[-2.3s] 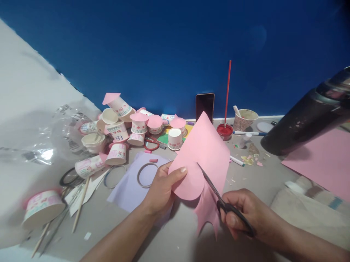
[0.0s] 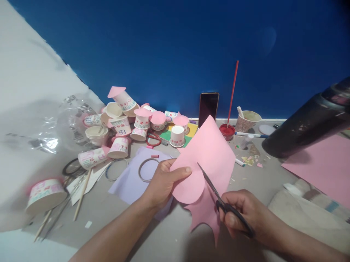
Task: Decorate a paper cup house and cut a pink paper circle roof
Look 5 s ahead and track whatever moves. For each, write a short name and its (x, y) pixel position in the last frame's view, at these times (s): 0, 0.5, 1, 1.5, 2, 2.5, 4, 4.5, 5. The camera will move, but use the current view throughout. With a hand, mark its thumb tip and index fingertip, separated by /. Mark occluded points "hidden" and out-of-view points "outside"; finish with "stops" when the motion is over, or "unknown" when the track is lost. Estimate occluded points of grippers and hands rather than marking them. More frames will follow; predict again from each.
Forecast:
pink paper sheet with curved cutouts: (212, 162) (211, 162) (211, 162) (213, 163) (213, 166) (213, 165) (211, 178) stops
pink paper circle: (189, 183) (188, 184) (186, 184) (186, 184) (185, 185) (185, 185) (184, 191) stops
left hand: (195, 170)/(193, 169) (195, 170)/(193, 170) (194, 170)/(192, 170) (193, 170)/(191, 171) (194, 171)/(191, 171) (194, 173)/(191, 173) (195, 183)/(190, 185) stops
right hand: (217, 217)/(225, 223) (215, 218)/(227, 223) (216, 220)/(228, 225) (216, 221)/(228, 225) (217, 222)/(227, 225) (221, 225)/(230, 227) (221, 226)/(229, 231) (222, 225)/(228, 232) (224, 228)/(230, 231)

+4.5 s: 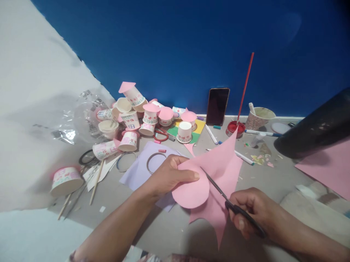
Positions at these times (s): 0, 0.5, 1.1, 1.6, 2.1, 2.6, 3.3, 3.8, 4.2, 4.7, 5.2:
pink paper sheet with curved cutouts: (220, 175) (220, 174) (220, 175) (220, 174) (221, 175) (221, 174) (222, 176) (221, 178) (222, 180) stops
left hand: (201, 178)/(196, 179) (202, 178)/(198, 179) (201, 178)/(196, 179) (201, 179)/(197, 180) (204, 179)/(198, 180) (203, 178)/(200, 180) (204, 179)/(200, 180) (203, 181)/(197, 182) (200, 182)/(197, 183) (200, 184)/(197, 187) (199, 186)/(196, 187)
right hand: (229, 221)/(234, 228) (230, 223)/(236, 226) (230, 222)/(238, 228) (227, 221)/(243, 225) (231, 224)/(241, 226) (228, 223)/(239, 224) (228, 221)/(242, 223) (229, 223)/(246, 224) (231, 225)/(246, 227) (227, 226)/(244, 229) (228, 225)/(243, 230)

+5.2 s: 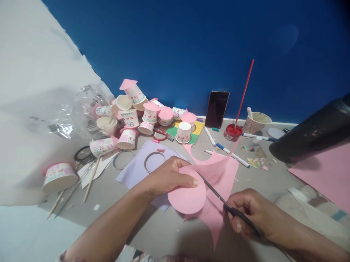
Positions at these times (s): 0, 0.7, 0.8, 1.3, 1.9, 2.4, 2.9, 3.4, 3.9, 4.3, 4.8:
black-handled scissors: (226, 206) (226, 207) (227, 207) (227, 210) (227, 212) (228, 213) (227, 208) (231, 190) (231, 193) stops
pink paper sheet with curved cutouts: (220, 182) (220, 186) (221, 187) (220, 190) (220, 191) (220, 191) (223, 189) (224, 181) (223, 186) stops
pink paper circle: (187, 191) (186, 195) (187, 195) (187, 200) (186, 204) (186, 204) (189, 198) (199, 167) (197, 171) stops
left hand: (198, 186)/(194, 187) (198, 190)/(192, 191) (198, 191)/(192, 191) (199, 197)/(193, 196) (199, 203)/(190, 200) (197, 203)/(189, 200) (199, 195)/(192, 192) (206, 165)/(200, 173) (203, 164)/(199, 171) (204, 166)/(199, 173) (203, 168)/(196, 175)
right hand: (223, 225)/(238, 230) (223, 229)/(240, 232) (224, 229)/(239, 233) (225, 231)/(239, 236) (231, 233)/(238, 239) (230, 233)/(237, 241) (227, 227)/(235, 231) (230, 201)/(240, 214) (233, 206)/(236, 219) (228, 211)/(234, 217) (233, 211)/(238, 219)

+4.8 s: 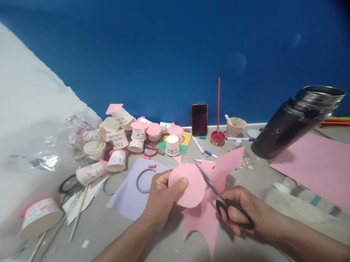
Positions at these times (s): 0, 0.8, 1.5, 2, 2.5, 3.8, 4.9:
black-handled scissors: (221, 199) (222, 198) (221, 199) (221, 199) (222, 202) (223, 206) (224, 211)
pink paper circle: (186, 186) (188, 186) (188, 188) (187, 187) (186, 189) (185, 195) (184, 203)
left hand: (190, 180)/(186, 187) (191, 179)/(189, 185) (190, 181)/(187, 189) (189, 180)/(186, 189) (188, 182)/(183, 190) (188, 190)/(185, 193) (188, 198)/(182, 202)
right hand: (221, 217)/(230, 225) (225, 215)/(230, 223) (221, 217)/(230, 221) (221, 219)/(229, 223) (223, 224)/(232, 225) (224, 231)/(236, 230) (226, 242)/(235, 237)

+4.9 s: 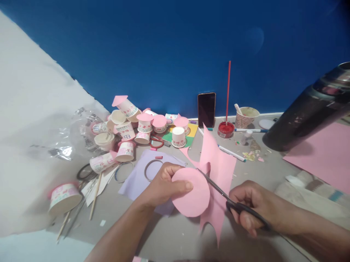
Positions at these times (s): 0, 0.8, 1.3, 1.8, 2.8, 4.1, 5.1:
black-handled scissors: (230, 201) (231, 182) (238, 180) (229, 178) (225, 189) (227, 180) (242, 162)
pink paper sheet with curved cutouts: (218, 182) (206, 174) stops
pink paper circle: (190, 192) (191, 198) (213, 201) (198, 176) (196, 178) (197, 178) (226, 185)
left hand: (194, 188)/(188, 190) (195, 192)/(187, 196) (216, 194)/(206, 201) (203, 162)/(193, 170) (200, 168)/(189, 176) (202, 166)/(192, 175) (220, 190)/(214, 190)
right hand: (233, 230)/(241, 226) (230, 210)/(233, 206) (229, 207)/(230, 193) (231, 187)/(230, 201) (230, 206)/(232, 210) (228, 192)/(227, 198) (229, 178)/(231, 171)

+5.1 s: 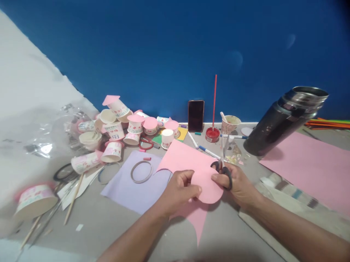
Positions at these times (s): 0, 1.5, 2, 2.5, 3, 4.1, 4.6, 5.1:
black-handled scissors: (222, 164) (209, 185) (208, 187) (208, 187) (210, 183) (223, 165) (213, 166) (210, 174)
pink paper circle: (207, 185) (180, 179) (179, 180) (179, 179) (180, 173) (203, 176) (201, 182) (210, 183)
left hand: (202, 189)/(196, 190) (182, 169)/(176, 169) (181, 170)/(172, 175) (182, 170)/(173, 174) (180, 163)/(176, 161) (204, 177)/(197, 174) (205, 182)/(201, 179) (212, 186)/(213, 179)
right hand: (210, 178)/(214, 173) (213, 201)/(211, 203) (208, 201)/(213, 203) (206, 201)/(213, 204) (212, 194)/(211, 199) (212, 177)/(215, 172) (211, 171)/(218, 177) (220, 180)/(218, 181)

